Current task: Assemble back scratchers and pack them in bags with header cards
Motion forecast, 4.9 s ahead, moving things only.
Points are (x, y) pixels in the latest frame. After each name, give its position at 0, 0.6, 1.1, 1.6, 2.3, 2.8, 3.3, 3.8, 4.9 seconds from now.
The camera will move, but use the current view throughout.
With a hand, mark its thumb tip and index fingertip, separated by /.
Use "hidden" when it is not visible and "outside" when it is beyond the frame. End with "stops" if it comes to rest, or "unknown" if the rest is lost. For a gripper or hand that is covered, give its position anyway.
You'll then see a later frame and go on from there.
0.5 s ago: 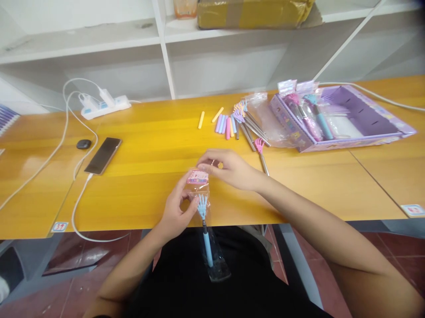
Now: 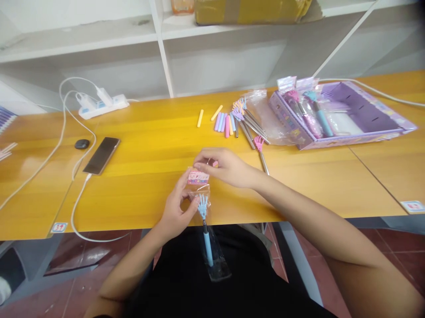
blue back scratcher in clear bag with header card: (206, 231) (206, 230) (205, 231) (206, 230) (207, 230) (205, 233) (371, 62) hidden (318, 108)
left hand: (198, 199)/(188, 170) (197, 198)/(191, 171) (198, 196)/(190, 174) (199, 196)/(186, 171) (200, 197)/(193, 177) (189, 189)/(186, 192) (178, 194)/(192, 181) (186, 195)/(199, 184) (193, 196)/(202, 187)
right hand: (194, 168)/(195, 171) (193, 170)/(191, 169) (191, 167)/(190, 164) (192, 166)/(192, 163) (195, 186)/(200, 186) (196, 223)/(200, 211) (349, 78)/(340, 77) unknown

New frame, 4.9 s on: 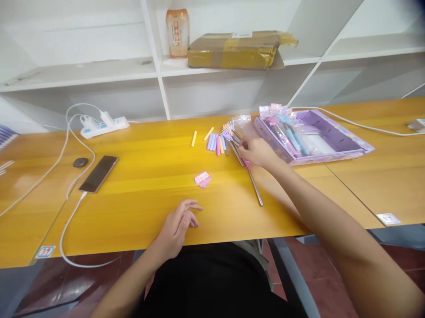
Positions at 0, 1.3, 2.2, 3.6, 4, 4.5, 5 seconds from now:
yellow claw with telescopic metal rod: hidden (234, 123) (225, 136) (259, 196) (248, 200) (248, 198) (244, 199)
yellow handle grip: hidden hidden hidden (209, 219) (202, 209) (204, 213) (201, 213)
left hand: (188, 213)/(197, 204) (191, 215)/(198, 205) (192, 216)/(199, 206) (206, 222)/(211, 220) (198, 214)/(202, 209) stops
right hand: (240, 147)/(239, 149) (233, 131)/(236, 130) (222, 144)/(229, 149) (251, 182)/(254, 207) (255, 182)/(241, 197) (257, 183)/(238, 200) (242, 190)/(230, 203)

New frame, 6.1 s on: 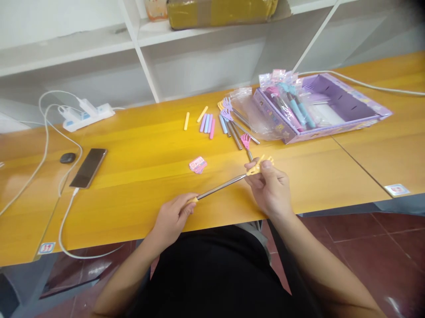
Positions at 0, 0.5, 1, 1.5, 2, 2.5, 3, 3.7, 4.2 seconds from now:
yellow claw with telescopic metal rod: (234, 180) (232, 182) (221, 186) (215, 189) (213, 187) (211, 195) (208, 203) (233, 182) (239, 184)
yellow handle grip: (193, 201) (192, 202) (192, 202) (190, 203) (188, 203) (183, 208) (172, 209) (129, 201) (129, 201)
left hand: (193, 203)/(198, 197) (193, 204)/(197, 199) (193, 204)/(196, 198) (192, 204)/(195, 201) (192, 202)/(194, 197) (192, 214)/(191, 207) (195, 207)/(193, 204) (132, 203)/(135, 202) (123, 208)/(129, 201)
right hand: (264, 160)/(249, 169) (255, 162)/(247, 178) (231, 177)/(221, 186) (221, 179)/(213, 191) (223, 176)/(210, 187) (229, 196)/(216, 191) (222, 205)/(211, 202) (307, 169)/(312, 170) (337, 170)/(334, 167)

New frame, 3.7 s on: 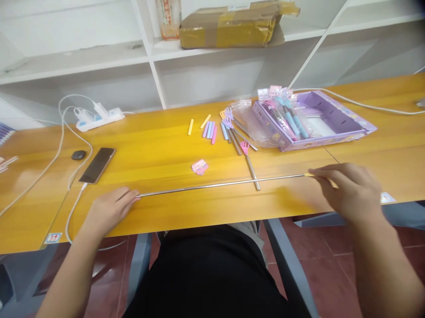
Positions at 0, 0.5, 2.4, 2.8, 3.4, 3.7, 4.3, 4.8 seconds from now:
yellow claw with telescopic metal rod: (232, 183) (238, 184) (209, 200) (228, 187) (225, 183) (224, 181) (212, 191) (207, 200)
yellow handle grip: (135, 196) (135, 196) (186, 202) (125, 201) (129, 195) (134, 194) (181, 198) (189, 202)
left hand: (138, 199)/(140, 197) (129, 202)/(135, 197) (177, 205)/(181, 206) (117, 199)/(116, 209) (124, 195)/(125, 201) (130, 195)/(130, 202) (175, 197)/(173, 204) (184, 201)/(182, 207)
right hand: (301, 175)/(306, 176) (327, 176)/(326, 173) (222, 201)/(219, 200) (309, 174)/(305, 176) (305, 177)/(300, 175) (303, 173)/(298, 171) (236, 190)/(226, 186) (218, 198)/(213, 199)

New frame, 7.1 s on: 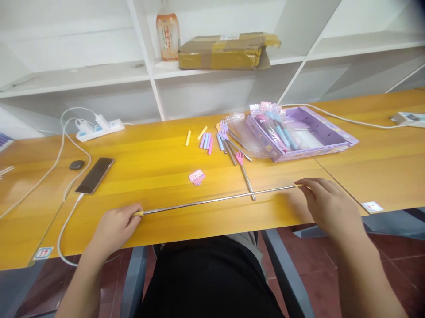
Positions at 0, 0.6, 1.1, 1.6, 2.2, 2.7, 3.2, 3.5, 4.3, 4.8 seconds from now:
yellow claw with telescopic metal rod: (227, 198) (210, 213) (213, 201) (189, 145) (184, 150) (206, 158) (195, 167) (191, 166) (190, 170) (164, 159)
yellow handle grip: (138, 214) (193, 217) (193, 213) (181, 168) (181, 184) (195, 179) (215, 172) (210, 172) (209, 176) (193, 169)
clear plastic bag: hidden hidden hidden (243, 118) (169, 166) (181, 172) (145, 159) (136, 157) (162, 162) (152, 157)
left hand: (137, 212)/(138, 218) (188, 219)/(196, 218) (189, 214)/(194, 211) (185, 168)/(184, 166) (188, 172)/(186, 179) (201, 189)/(199, 192) (158, 156)/(161, 164) (152, 154)/(154, 162) (175, 165)/(172, 164) (154, 152)/(153, 157)
right hand: (301, 187)/(295, 184) (224, 211)/(219, 212) (249, 150)/(258, 143) (249, 134)/(247, 134) (204, 177)/(197, 170) (199, 170)/(197, 172) (204, 171)/(202, 172) (200, 173)/(198, 173) (198, 177)/(198, 179) (202, 176)/(197, 174)

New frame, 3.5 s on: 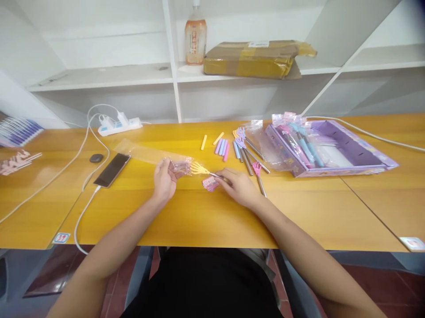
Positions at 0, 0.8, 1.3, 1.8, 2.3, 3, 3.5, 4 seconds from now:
yellow claw with telescopic metal rod: (207, 171) (206, 175) (182, 161) (176, 163) (178, 158) (185, 156) (182, 154) (201, 166)
yellow handle grip: (226, 179) (225, 184) (209, 175) (203, 178) (200, 179) (201, 179) (204, 181) (208, 203)
clear plastic bag: (154, 156) (179, 164) (170, 158) (166, 158) (182, 162) (189, 163) (184, 158) (203, 179)
left hand: (170, 155)/(170, 163) (192, 169)/(188, 168) (173, 154)/(170, 158) (191, 166)/(188, 168) (205, 180)/(203, 178) (209, 184)/(207, 182) (214, 194)/(209, 183) (202, 182)/(203, 178)
right hand: (216, 179)/(213, 179) (213, 183)/(212, 185) (219, 183)/(213, 180) (214, 191)/(211, 178) (211, 192)/(209, 178) (214, 190)/(213, 189) (211, 187)/(215, 183) (213, 216)/(214, 212)

